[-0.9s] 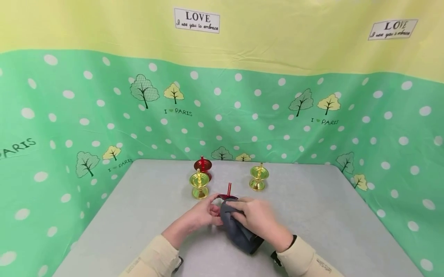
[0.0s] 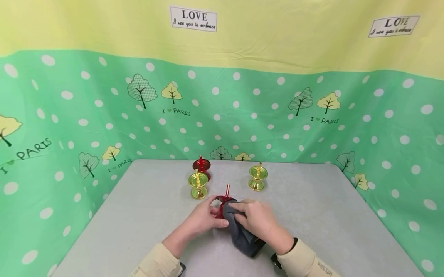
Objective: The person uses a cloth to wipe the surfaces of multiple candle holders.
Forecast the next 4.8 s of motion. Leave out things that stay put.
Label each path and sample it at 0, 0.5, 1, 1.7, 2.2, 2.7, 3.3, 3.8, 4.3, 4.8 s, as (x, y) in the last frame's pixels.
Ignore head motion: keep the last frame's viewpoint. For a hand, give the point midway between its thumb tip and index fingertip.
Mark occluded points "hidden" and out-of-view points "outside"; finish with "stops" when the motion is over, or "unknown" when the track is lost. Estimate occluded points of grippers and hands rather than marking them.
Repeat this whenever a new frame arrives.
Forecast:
red metal candle holder: (221, 206) (222, 206) (221, 204) (221, 208) (223, 196) (226, 198) (227, 201) (225, 203) (220, 190) (225, 198)
dark grey cloth: (242, 231) (242, 227) (240, 230) (242, 231) (247, 223) (258, 219) (257, 224) (259, 231) (243, 223) (260, 220)
left hand: (220, 211) (220, 211) (220, 213) (218, 214) (223, 193) (226, 198) (226, 203) (223, 205) (223, 193) (226, 199)
right hand: (229, 211) (230, 209) (228, 211) (228, 212) (232, 200) (244, 198) (242, 202) (240, 207) (232, 206) (247, 200)

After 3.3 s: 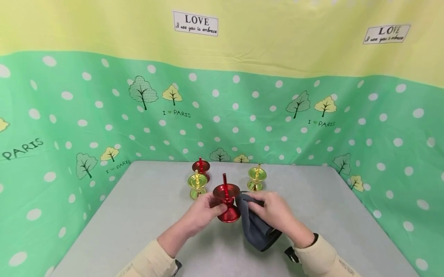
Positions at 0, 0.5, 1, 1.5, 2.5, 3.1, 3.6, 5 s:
red metal candle holder: (227, 201) (225, 203) (221, 190) (225, 198) (223, 191) stops
dark grey cloth: (257, 223) (259, 230) (243, 223) (260, 219) (246, 221) (245, 223) (246, 223) (239, 224)
left hand: (226, 203) (223, 204) (223, 193) (226, 199) (227, 193) (228, 197) (226, 198) (227, 191)
right hand: (242, 202) (240, 207) (232, 206) (247, 200) (234, 207) (237, 206) (236, 206) (231, 211)

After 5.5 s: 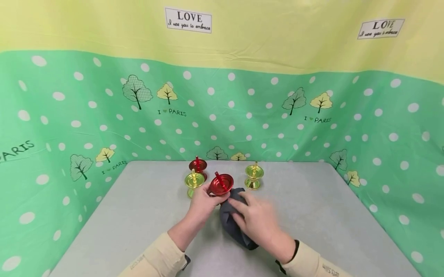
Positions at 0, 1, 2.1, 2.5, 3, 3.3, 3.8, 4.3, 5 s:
red metal candle holder: (221, 187) (223, 187) (227, 193) (237, 192) (243, 188) (239, 181) (236, 174) stops
dark grey cloth: (237, 220) (238, 221) (276, 213) (288, 209) (292, 209) (292, 209) (291, 210) (288, 212) (284, 214)
left hand: (225, 190) (225, 190) (227, 194) (236, 192) (241, 189) (237, 183) (233, 175) (229, 177) (185, 193)
right hand: (229, 207) (229, 205) (267, 191) (283, 187) (288, 187) (287, 187) (286, 188) (283, 189) (277, 191)

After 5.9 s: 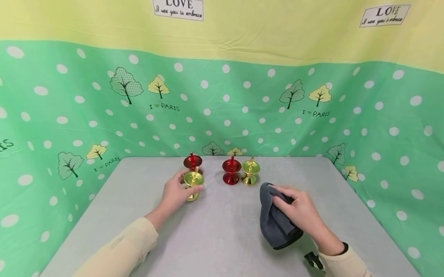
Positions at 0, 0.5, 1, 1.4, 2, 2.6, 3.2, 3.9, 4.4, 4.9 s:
gold metal candle holder: (193, 185) (212, 201) (216, 206) (218, 209) (197, 196) (213, 207) stops
dark grey cloth: (278, 218) (255, 218) (234, 214) (237, 220) (282, 203) (234, 219) (232, 222) (234, 221) stops
left hand: (193, 180) (217, 204) (221, 211) (222, 212) (199, 189) (217, 201) stops
right hand: (268, 193) (245, 202) (223, 210) (223, 213) (274, 187) (221, 212) (220, 211) (221, 208) stops

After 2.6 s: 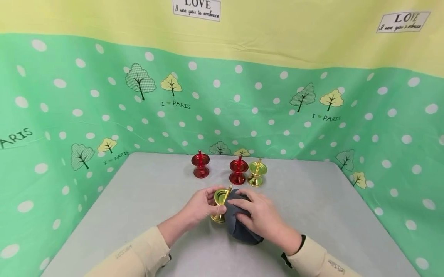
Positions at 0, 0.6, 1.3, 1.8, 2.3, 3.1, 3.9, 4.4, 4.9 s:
dark grey cloth: (241, 219) (240, 221) (241, 220) (243, 220) (243, 220) (251, 214) (248, 218) (242, 224) (245, 224)
right hand: (229, 211) (227, 210) (229, 207) (230, 207) (231, 207) (235, 202) (233, 207) stops

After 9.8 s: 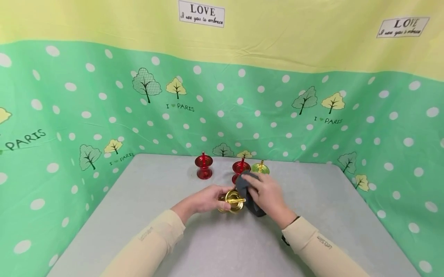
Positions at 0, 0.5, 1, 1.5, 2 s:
gold metal candle holder: (232, 201) (226, 198) (228, 195) (231, 191) (229, 188)
dark grey cloth: (251, 194) (257, 213) (246, 210) (248, 206) (251, 201)
left hand: (233, 198) (226, 195) (226, 188) (230, 187) (225, 185)
right hand: (242, 184) (247, 192) (238, 198) (240, 192) (245, 187)

